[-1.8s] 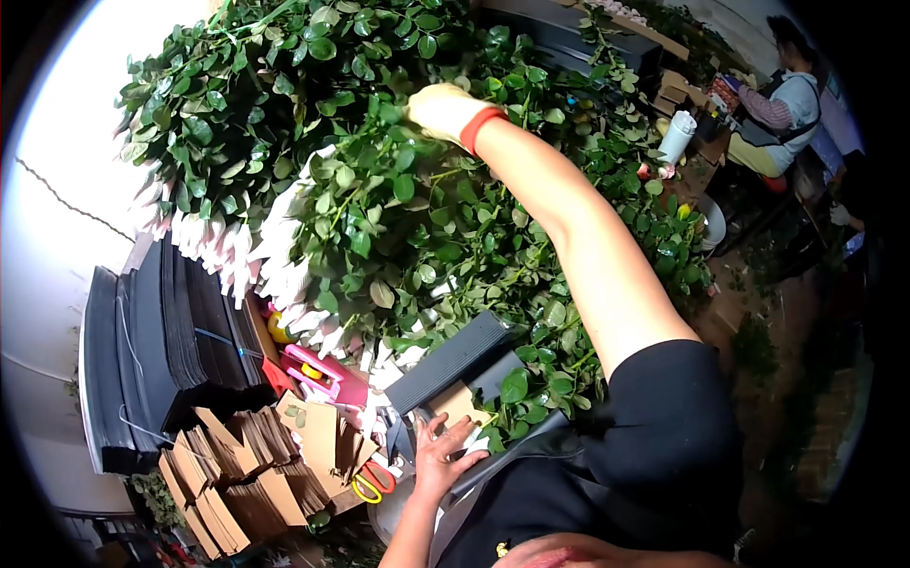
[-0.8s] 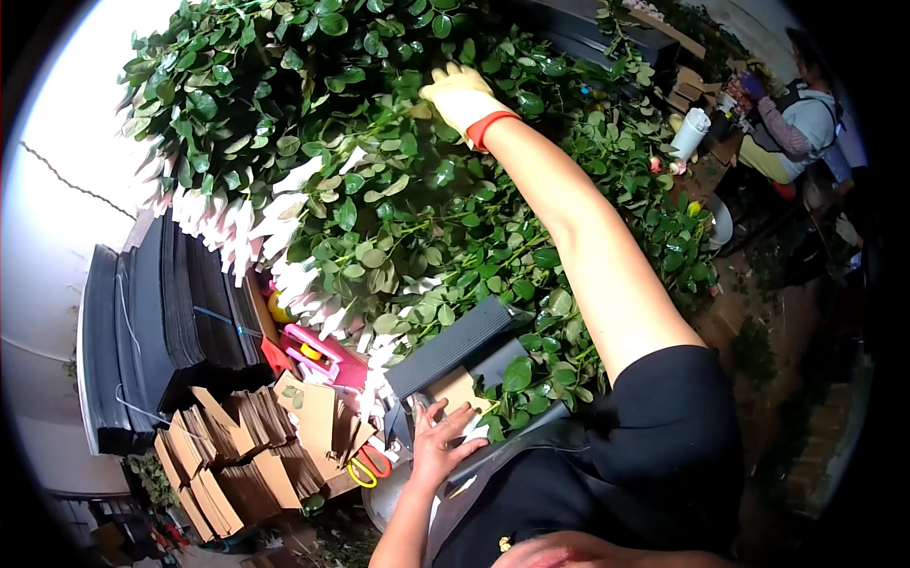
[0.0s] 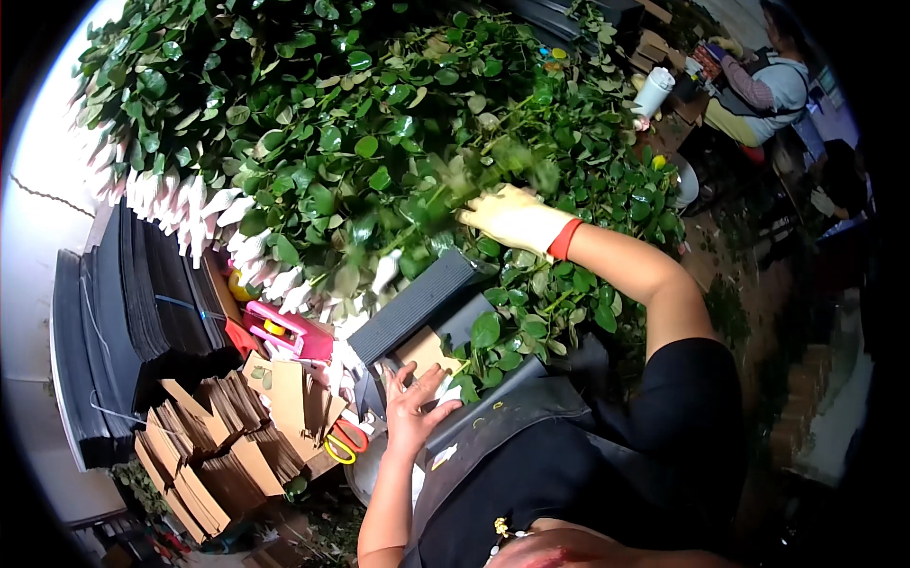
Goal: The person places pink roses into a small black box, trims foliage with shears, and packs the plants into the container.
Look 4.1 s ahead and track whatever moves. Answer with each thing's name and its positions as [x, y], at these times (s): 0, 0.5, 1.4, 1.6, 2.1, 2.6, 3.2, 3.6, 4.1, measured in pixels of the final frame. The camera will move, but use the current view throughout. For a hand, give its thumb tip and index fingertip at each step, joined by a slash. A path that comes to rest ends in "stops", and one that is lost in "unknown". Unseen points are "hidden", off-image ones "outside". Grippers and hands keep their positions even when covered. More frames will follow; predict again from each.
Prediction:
bunch of leafy sleeved roses: [441, 206] [421, 191] [382, 180] [394, 225] [296, 145] [373, 220] [373, 220] [314, 165] [390, 211]
right hand: [482, 224]/[465, 214] [467, 216]/[446, 190] [431, 166]/[430, 166] [455, 184]/[452, 185] [323, 58]/[300, 59] [433, 113]/[395, 103] [458, 197]/[427, 174] [365, 132]/[364, 132] [376, 84]/[362, 82]

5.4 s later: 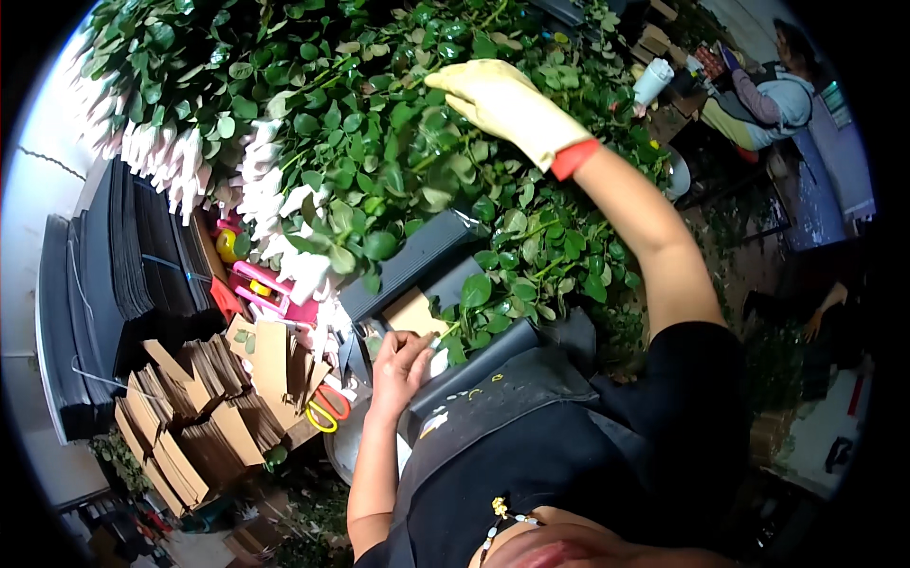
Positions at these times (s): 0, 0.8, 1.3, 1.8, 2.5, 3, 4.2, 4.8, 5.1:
pink rose with white bud sleeve: hidden [469, 87] [506, 274] [493, 299] stops
pink rose with white bud sleeve: hidden hidden hidden [425, 130] [510, 239] [487, 277] stops
pink rose with white bud sleeve: hidden hidden hidden hidden hidden hidden hidden [386, 52] [383, 22]
left hand: [429, 355]/[429, 337] [428, 349]/[418, 344] [432, 353]/[413, 326] [419, 346]/[408, 326] [417, 336]/[379, 306] [416, 335]/[389, 314] [422, 345]/[398, 320] stops
right hand: [451, 95]/[438, 82] [560, 81]/[527, 67] [547, 247]/[542, 241] [470, 71]/[457, 65] [562, 195]/[554, 193] [526, 162]/[518, 149] [476, 137]/[477, 136] [411, 42]/[409, 37] [432, 10]/[438, 6]

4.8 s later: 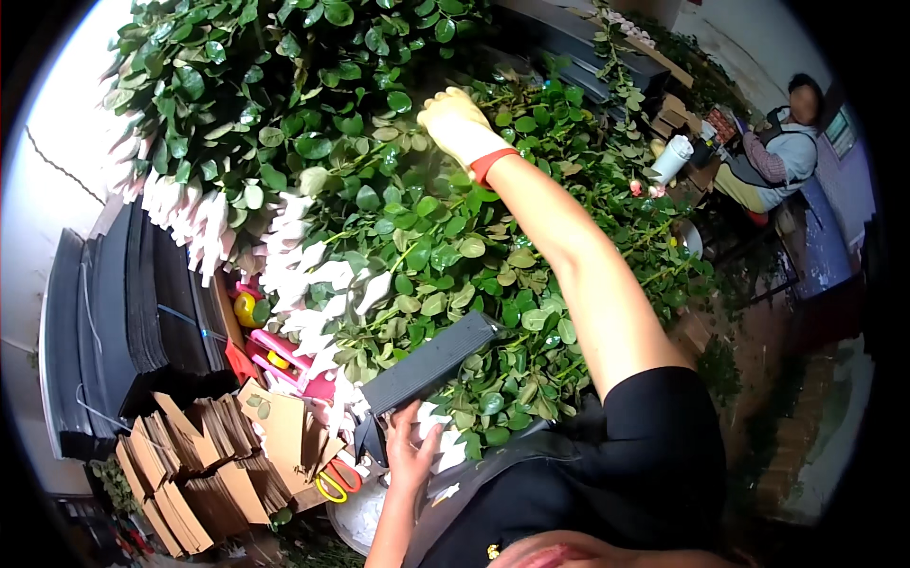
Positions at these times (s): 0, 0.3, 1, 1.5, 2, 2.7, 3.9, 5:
pink rose with white bud sleeve: [512, 395] [512, 395] [512, 395] [512, 395] [512, 395] [512, 395] [466, 419] [445, 443]
pink rose with white bud sleeve: [405, 135] [404, 102] [484, 350] [454, 370] [451, 370] [452, 378] [459, 379] [459, 379]
left hand: [438, 429]/[415, 404] [434, 430]/[410, 405] [443, 416]/[422, 393] [443, 413]/[410, 393] [364, 446]/[375, 442] [382, 417]/[400, 427] [412, 453]/[404, 461] [434, 461]/[436, 473]
right hand: [431, 126]/[428, 120] [453, 92]/[459, 88] [582, 292]/[549, 277] [449, 379]/[461, 365] [451, 378]/[460, 367] [449, 388]/[456, 370] [467, 428]/[469, 417] [474, 436]/[480, 432]

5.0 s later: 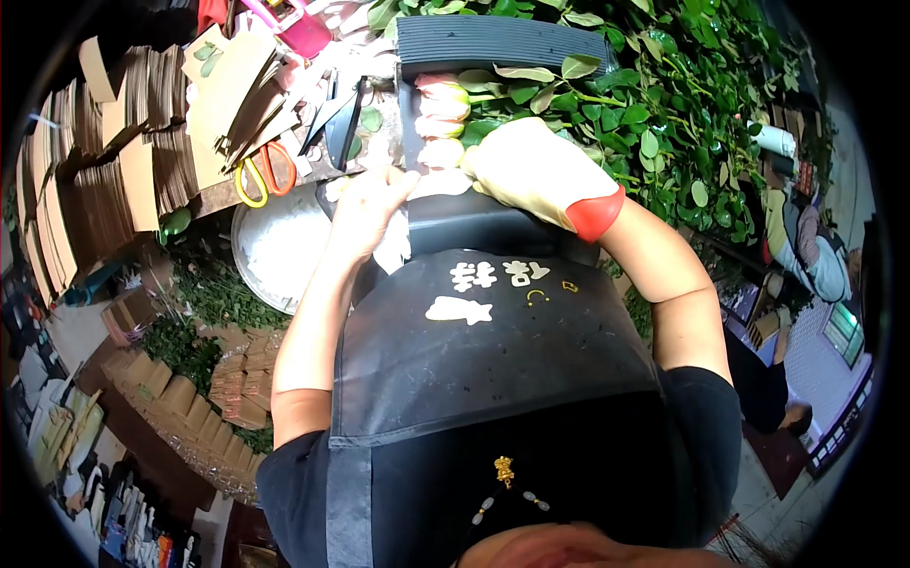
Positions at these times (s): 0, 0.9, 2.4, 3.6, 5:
black corrugated wrapping box: [491, 131] [491, 131] [491, 131] [491, 131] [500, 146]
left hand: [414, 180]/[406, 199] [451, 194]/[432, 112] [452, 122]/[433, 98] [446, 109]/[432, 102] [491, 153]/[501, 97]
right hand: [489, 174]/[496, 174] [472, 162]/[488, 153] [479, 126]/[487, 117] [642, 246]/[613, 255] [506, 169]/[520, 152]

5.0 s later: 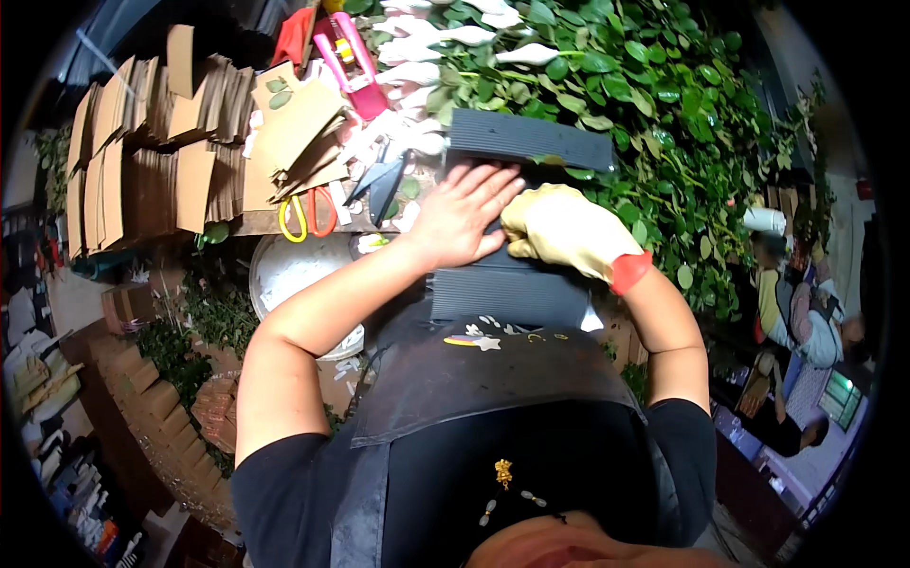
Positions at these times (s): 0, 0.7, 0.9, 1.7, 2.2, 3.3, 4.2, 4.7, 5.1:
black corrugated wrapping box: [515, 227] [525, 188] stops
brown cardboard divider: [301, 125] [299, 129] [419, 193] [484, 210] [486, 202] stops
pink rose with white bud sleeve: hidden hidden hidden hidden [586, 98] [683, 141] [569, 257] stops
bunch of leafy sleeved roses: hidden hidden hidden hidden hidden hidden outside [563, 15] outside
left hand: [506, 232]/[520, 184] [503, 225]/[520, 179] [505, 229]/[517, 194] [466, 226]/[472, 215] [460, 244]/[469, 217] [460, 254]/[466, 210] [456, 265]/[471, 233] [464, 277]/[462, 255] [459, 274]/[450, 250]
right hand: [517, 247]/[531, 233] [321, 154]/[320, 143] [443, 214]/[448, 175] [512, 226]/[524, 228] [597, 111]/[611, 116] [721, 158]/[716, 139] [634, 0]/outside [621, 46]/[603, 19] unknown

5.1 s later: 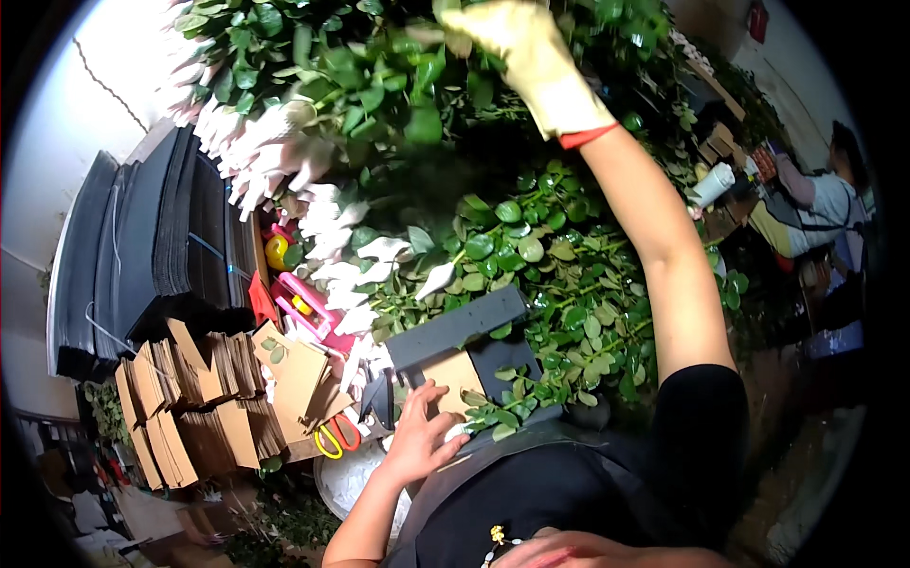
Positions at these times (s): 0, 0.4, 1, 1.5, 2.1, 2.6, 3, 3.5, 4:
scissors with yellow and orange handles: [336, 435] [336, 435] [336, 435] [336, 435] [336, 435] [336, 435] [336, 435] [336, 435] [328, 464]
bunch of leafy sleeved roses: [405, 78] [474, 184] [445, 156] [442, 153] [466, 202] hidden hidden hidden hidden
left hand: [466, 440]/[453, 425] [472, 436]/[465, 418] [468, 438]/[460, 420] [468, 438]/[458, 421] [464, 438]/[456, 419] [463, 427]/[457, 410] [258, 439]/[263, 436] [355, 429]/[335, 427] [325, 474]/[349, 476]
right hand: [470, 38]/[456, 32] [535, 244]/[515, 198] [493, 139]/[485, 137] [461, 134]/[466, 133] [481, 198]/[460, 153] [617, 340]/[606, 293] [601, 331]/[587, 288] [549, 361]/[528, 322] [501, 414]/[481, 394]

